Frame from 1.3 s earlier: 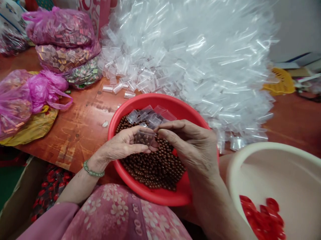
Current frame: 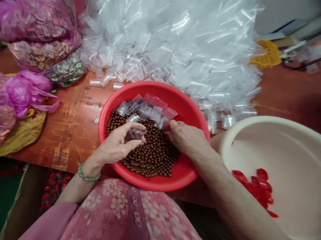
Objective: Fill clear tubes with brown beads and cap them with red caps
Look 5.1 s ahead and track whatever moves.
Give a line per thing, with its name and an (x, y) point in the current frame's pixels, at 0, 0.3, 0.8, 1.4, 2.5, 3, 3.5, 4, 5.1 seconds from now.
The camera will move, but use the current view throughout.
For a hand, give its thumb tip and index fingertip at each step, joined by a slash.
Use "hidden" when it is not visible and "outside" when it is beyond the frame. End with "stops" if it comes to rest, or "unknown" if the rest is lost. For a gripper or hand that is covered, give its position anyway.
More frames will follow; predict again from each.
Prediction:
clear plastic tube: (135, 134) (132, 133) (129, 137) (132, 135) (127, 132) (130, 131) (137, 139) (139, 137) (140, 141)
red cap: hidden hidden (168, 136) (159, 135) (151, 140) (152, 138) (170, 125) (157, 127) (143, 131)
left hand: (144, 142)/(145, 131) (144, 143)/(145, 132) (139, 142)/(143, 136) (145, 141)/(146, 136) (150, 138)/(138, 132) (147, 139)/(141, 133) (149, 146)/(149, 141) (149, 143)/(150, 139) (149, 149)/(156, 136)
right hand: (169, 131)/(169, 129) (172, 131)/(171, 127) (174, 139)/(168, 136) (167, 140)/(162, 133) (150, 146)/(140, 133) (148, 142)/(150, 137) (170, 126)/(173, 119) (156, 130)/(162, 124) (145, 133)/(146, 132)

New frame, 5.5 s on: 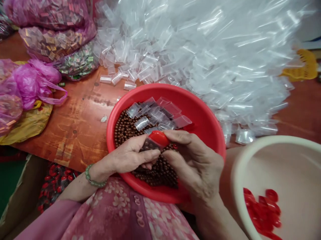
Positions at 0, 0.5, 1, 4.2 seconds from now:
clear plastic tube: (152, 145) (145, 140) (147, 144) hidden
red cap: (159, 138) (150, 132) (150, 135) hidden
left hand: (170, 154)/(156, 155) (162, 146)/(152, 153) (171, 155)/(154, 153) (78, 182)/(76, 187)
right hand: (156, 150)/(159, 138) (138, 147)/(148, 125) (140, 152)/(147, 127) (151, 135)/(145, 133)

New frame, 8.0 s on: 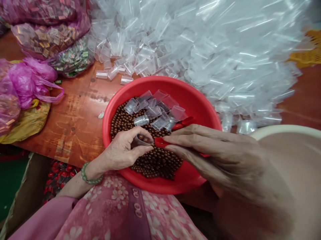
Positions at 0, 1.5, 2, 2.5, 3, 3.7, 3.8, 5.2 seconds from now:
clear plastic tube: (143, 140) (140, 137) (136, 136) (134, 132) (134, 132) (137, 138) (138, 138) (141, 143)
red cap: (161, 142) (163, 135) (157, 144) (155, 138) (156, 135) (145, 143) (153, 140) (143, 137)
left hand: (155, 148)/(153, 145) (153, 146)/(150, 140) (153, 143)/(147, 136) (154, 142)/(146, 133) (153, 138)/(146, 131) (161, 144)/(148, 137) (158, 143)/(150, 138) (162, 153)/(152, 154)
right hand: (168, 147)/(158, 145) (169, 139)/(165, 131) (161, 149)/(155, 143) (168, 129)/(160, 127) (157, 140)/(161, 128) (148, 149)/(143, 140) (154, 143)/(153, 133) (130, 159)/(137, 129)

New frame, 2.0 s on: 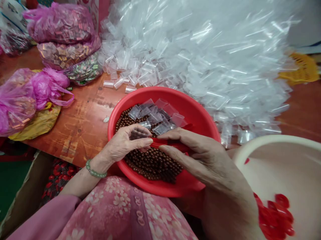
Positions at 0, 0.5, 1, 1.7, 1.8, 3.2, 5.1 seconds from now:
clear plastic tube: (139, 135) (138, 132) (138, 131) (140, 138) (141, 138) (144, 142) hidden
red cap: (158, 142) (157, 137) (157, 135) (147, 142) (155, 139) (146, 136) hidden
left hand: (155, 141)/(149, 137) (156, 139)/(149, 134) (155, 136)/(148, 132) (162, 142)/(150, 137) (160, 142)/(152, 138) (162, 150)/(153, 153) (69, 172)/(73, 165)
right hand: (162, 146)/(157, 142) (168, 129)/(161, 128) (159, 140)/(162, 129) (150, 148)/(145, 138) (156, 143)/(155, 133) (134, 158)/(140, 130) (142, 131)/(139, 126)

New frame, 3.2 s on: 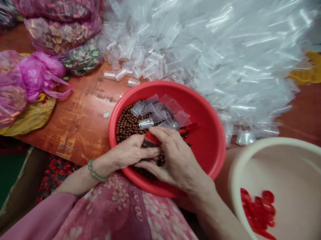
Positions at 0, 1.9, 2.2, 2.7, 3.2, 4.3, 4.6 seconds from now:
clear plastic tube: (146, 123) (144, 123) (141, 123) (143, 150) (151, 148) (154, 140) (154, 141)
red cap: hidden hidden hidden hidden hidden (179, 132) (168, 135)
left hand: (172, 154)/(159, 155) (66, 171)/(70, 164) (100, 142)/(103, 138) (115, 139)/(116, 130) (145, 150)/(151, 144) (160, 147)/(161, 145) (158, 146)/(162, 138)
right hand: (137, 159)/(147, 130) (144, 128)/(141, 123) (141, 118)/(146, 119) (134, 149)/(138, 149) (136, 143)/(136, 146) (174, 131)/(173, 133) (164, 139)/(162, 134)

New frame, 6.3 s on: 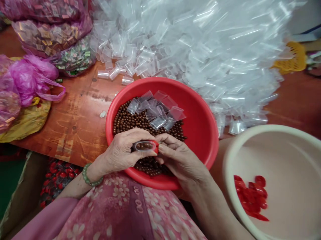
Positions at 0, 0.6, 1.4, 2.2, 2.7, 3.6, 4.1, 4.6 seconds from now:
clear plastic tube: (143, 146) (141, 146) (141, 142) (140, 143) (142, 139) (141, 140) (141, 140) (139, 138)
red cap: (155, 147) (152, 147) (153, 138) (148, 137) (153, 130) (145, 133) (144, 134) (141, 132)
left hand: (158, 155)/(157, 145) (156, 154)/(156, 146) (155, 149)/(151, 148) (160, 152)/(151, 152) (164, 150)/(153, 149) (157, 152)/(143, 150) (157, 153)/(146, 153) (168, 151)/(143, 151)
right hand: (156, 146)/(154, 142) (150, 150)/(150, 144) (156, 143)/(150, 136) (147, 143)/(148, 133) (152, 135)/(154, 127) (144, 138)/(144, 134) (145, 141)/(145, 134) (132, 151)/(138, 125)

